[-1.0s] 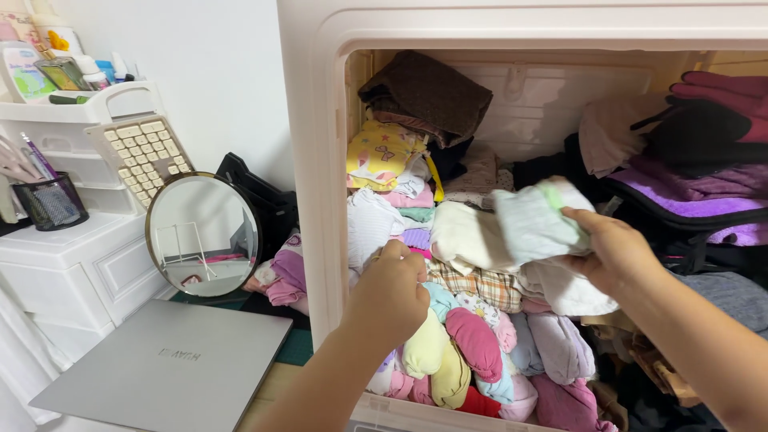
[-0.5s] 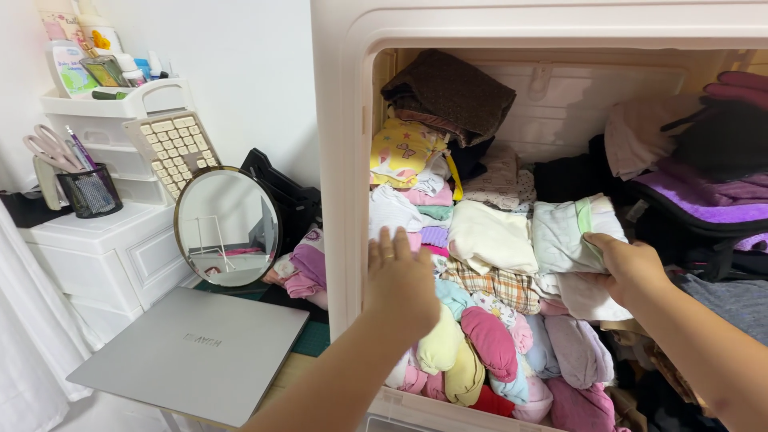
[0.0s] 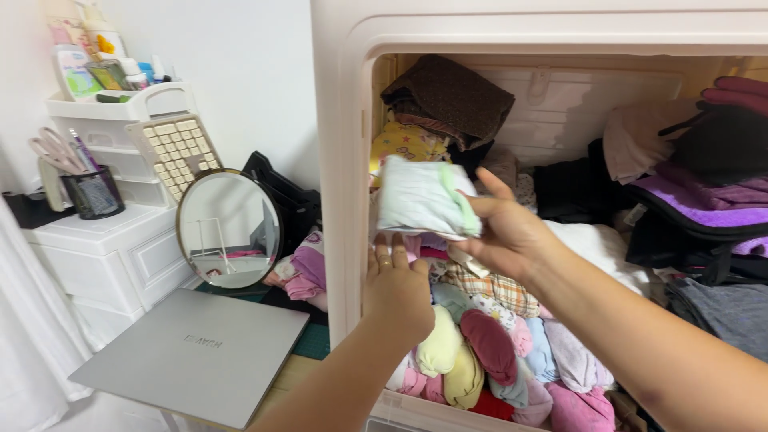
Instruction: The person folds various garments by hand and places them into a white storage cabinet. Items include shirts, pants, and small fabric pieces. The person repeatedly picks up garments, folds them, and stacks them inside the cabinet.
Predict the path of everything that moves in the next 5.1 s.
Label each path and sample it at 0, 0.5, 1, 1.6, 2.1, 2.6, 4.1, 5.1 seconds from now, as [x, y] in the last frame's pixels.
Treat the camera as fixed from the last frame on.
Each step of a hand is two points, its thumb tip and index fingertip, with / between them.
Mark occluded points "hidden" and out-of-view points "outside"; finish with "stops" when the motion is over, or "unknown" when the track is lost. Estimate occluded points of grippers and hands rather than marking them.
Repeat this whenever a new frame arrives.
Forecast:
pale folded garment with green trim: [426, 198] [385, 208] [378, 190] [390, 214] stops
purple and white folded shirt: [311, 258] [311, 258] [311, 258] [311, 258] [311, 258] [311, 258] [290, 248] [501, 297]
left hand: [417, 296]/[410, 263] [415, 297]/[410, 279] [430, 314]/[419, 279] [428, 330]/[420, 320] [327, 374]/[321, 377] [292, 314]/[293, 318] [273, 230]/[270, 217] [490, 250]/[478, 222]
right hand: [466, 197]/[469, 174] [374, 223]/[395, 197] [357, 235]/[352, 216] [414, 195]/[412, 172] [399, 248]/[413, 256] [336, 269]/[362, 214] [346, 248]/[367, 249] [523, 273]/[512, 262]

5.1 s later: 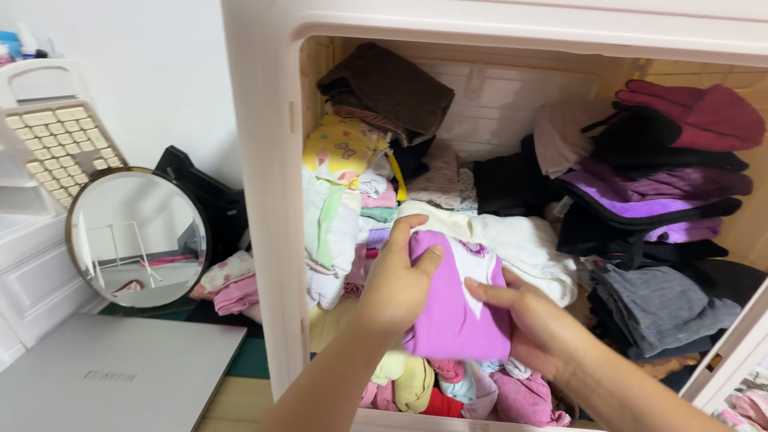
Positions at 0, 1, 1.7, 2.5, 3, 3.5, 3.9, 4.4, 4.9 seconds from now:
purple and white folded shirt: [456, 298] [511, 233] [508, 237] [523, 232] stops
white garment with pink print: [224, 272] [224, 272] [224, 272] [224, 272] [224, 272] [239, 252] [229, 250] [182, 349] [305, 430]
left hand: [445, 254]/[431, 223] [448, 349]/[447, 346] [446, 375]/[444, 371] [257, 346]/[259, 349] [230, 299]/[227, 296] [232, 286]/[235, 275] [226, 259]/[223, 253] [216, 317]/[204, 308] [328, 340]/[320, 331]
right hand: [478, 274]/[466, 263] [526, 221]/[537, 193] [482, 240]/[491, 206] [310, 269]/[326, 254] [285, 273]/[296, 278] [293, 267]/[296, 267] [286, 268]/[289, 261] [290, 289]/[298, 274] [381, 351]/[355, 350]

